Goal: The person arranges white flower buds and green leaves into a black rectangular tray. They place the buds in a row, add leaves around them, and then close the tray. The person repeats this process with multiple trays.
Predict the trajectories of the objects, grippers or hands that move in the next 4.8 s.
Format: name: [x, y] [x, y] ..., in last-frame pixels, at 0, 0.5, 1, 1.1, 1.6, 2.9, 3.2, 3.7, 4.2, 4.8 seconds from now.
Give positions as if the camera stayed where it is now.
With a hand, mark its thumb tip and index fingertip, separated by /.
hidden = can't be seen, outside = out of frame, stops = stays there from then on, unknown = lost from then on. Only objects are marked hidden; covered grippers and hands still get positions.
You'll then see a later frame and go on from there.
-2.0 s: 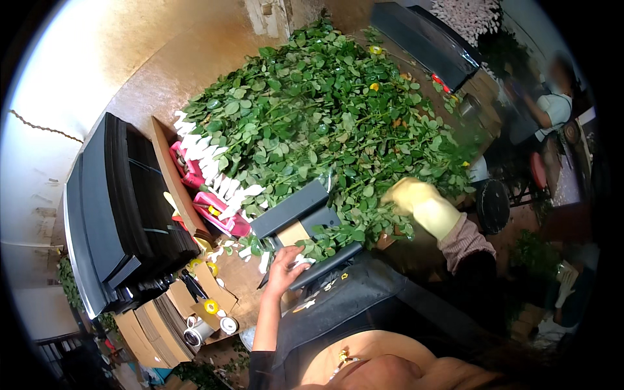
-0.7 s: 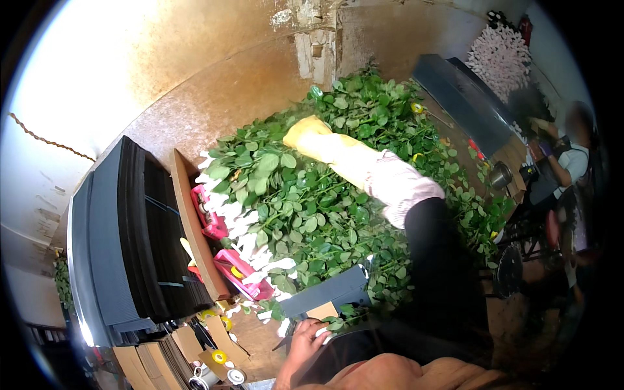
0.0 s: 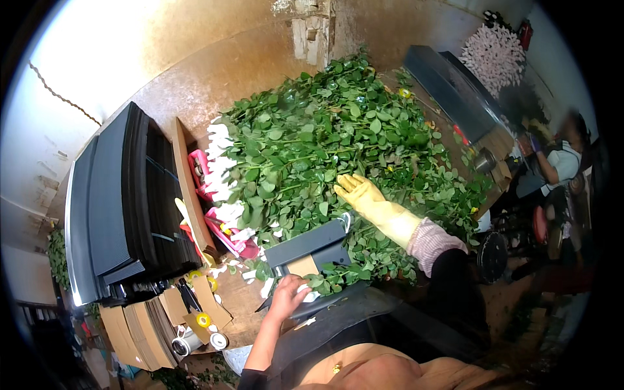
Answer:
long-stemmed rose with white-sleeved bud: [297, 159] [297, 145] [325, 202] [345, 189] [364, 245] [359, 265] [359, 265] [359, 265] [359, 265] hidden
long-stemmed rose with white-sleeved bud: hidden hidden hidden hidden hidden [299, 102] [314, 120] [309, 99] [316, 98] [316, 98]
long-stemmed rose with white-sleeved bud: hidden hidden hidden hidden hidden hidden hidden [305, 176] [305, 156] [376, 235]
white mesh bud sleeve: hidden hidden hidden hidden hidden hidden hidden hidden [188, 205] [295, 274]
left hand: [310, 291]/[307, 281] [307, 288]/[304, 281] [305, 286]/[301, 281] [307, 284]/[302, 278] [306, 283]/[294, 262] [304, 279]/[301, 272] [305, 279]/[302, 271] [301, 279]/[298, 273] [303, 279]/[301, 272] [300, 275]/[284, 259]
right hand: [345, 194]/[336, 182] [302, 141]/[293, 135] [345, 181]/[328, 174] [350, 186]/[337, 178] [377, 239]/[366, 242] [316, 114]/[310, 97] [319, 154]/[313, 147] [321, 132]/[322, 119] [320, 156]/[305, 143] [398, 228]/[386, 225]

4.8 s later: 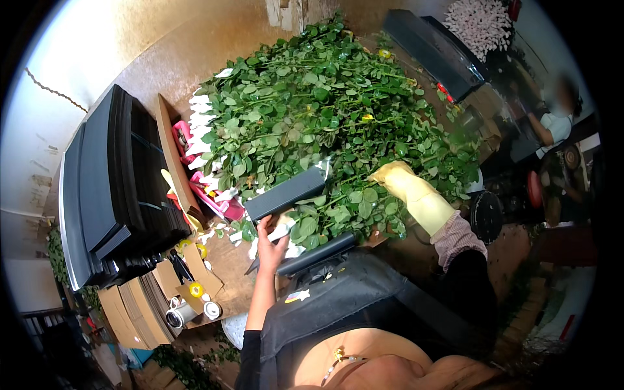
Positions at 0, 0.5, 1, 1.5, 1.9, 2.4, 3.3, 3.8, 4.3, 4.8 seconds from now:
long-stemmed rose with white-sleeved bud: hidden [306, 128] [311, 85] [345, 112] [328, 117] [362, 178] [348, 183] [350, 183] [354, 186] [350, 191]
white mesh bud sleeve: hidden hidden [209, 160] [230, 194] [216, 232] [278, 215] [288, 212] [279, 219] [259, 232] hidden
left hand: [288, 233]/[271, 216] [290, 233]/[283, 217] [291, 234]/[278, 216] [288, 232]/[276, 215] [288, 229]/[277, 211] [289, 228]/[278, 217] [278, 219]/[277, 220] [280, 220]/[279, 226] [250, 230]/[254, 233] [286, 227]/[282, 233]
right hand: [385, 181]/[373, 178] [324, 133]/[321, 121] [328, 89]/[321, 81] [363, 111]/[358, 101] [342, 103]/[324, 90] [383, 179]/[367, 167] [308, 209]/[308, 198] [306, 211]/[309, 199] [304, 209]/[307, 197] [307, 221]/[309, 203]

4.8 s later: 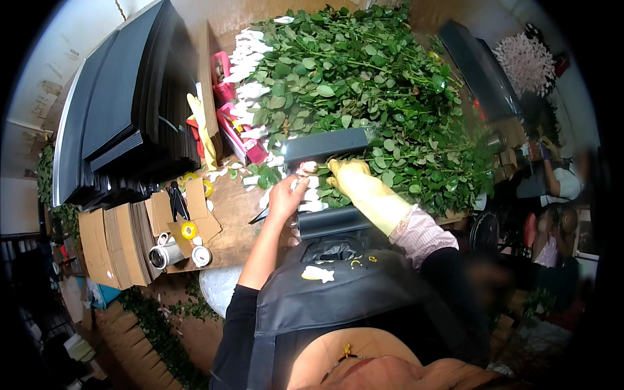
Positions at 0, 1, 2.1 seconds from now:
left hand: [308, 183]/[301, 189] [297, 195]/[289, 204] [299, 202]/[298, 212]
right hand: [330, 183]/[335, 167] [322, 191]/[320, 189] [330, 209]/[327, 201]

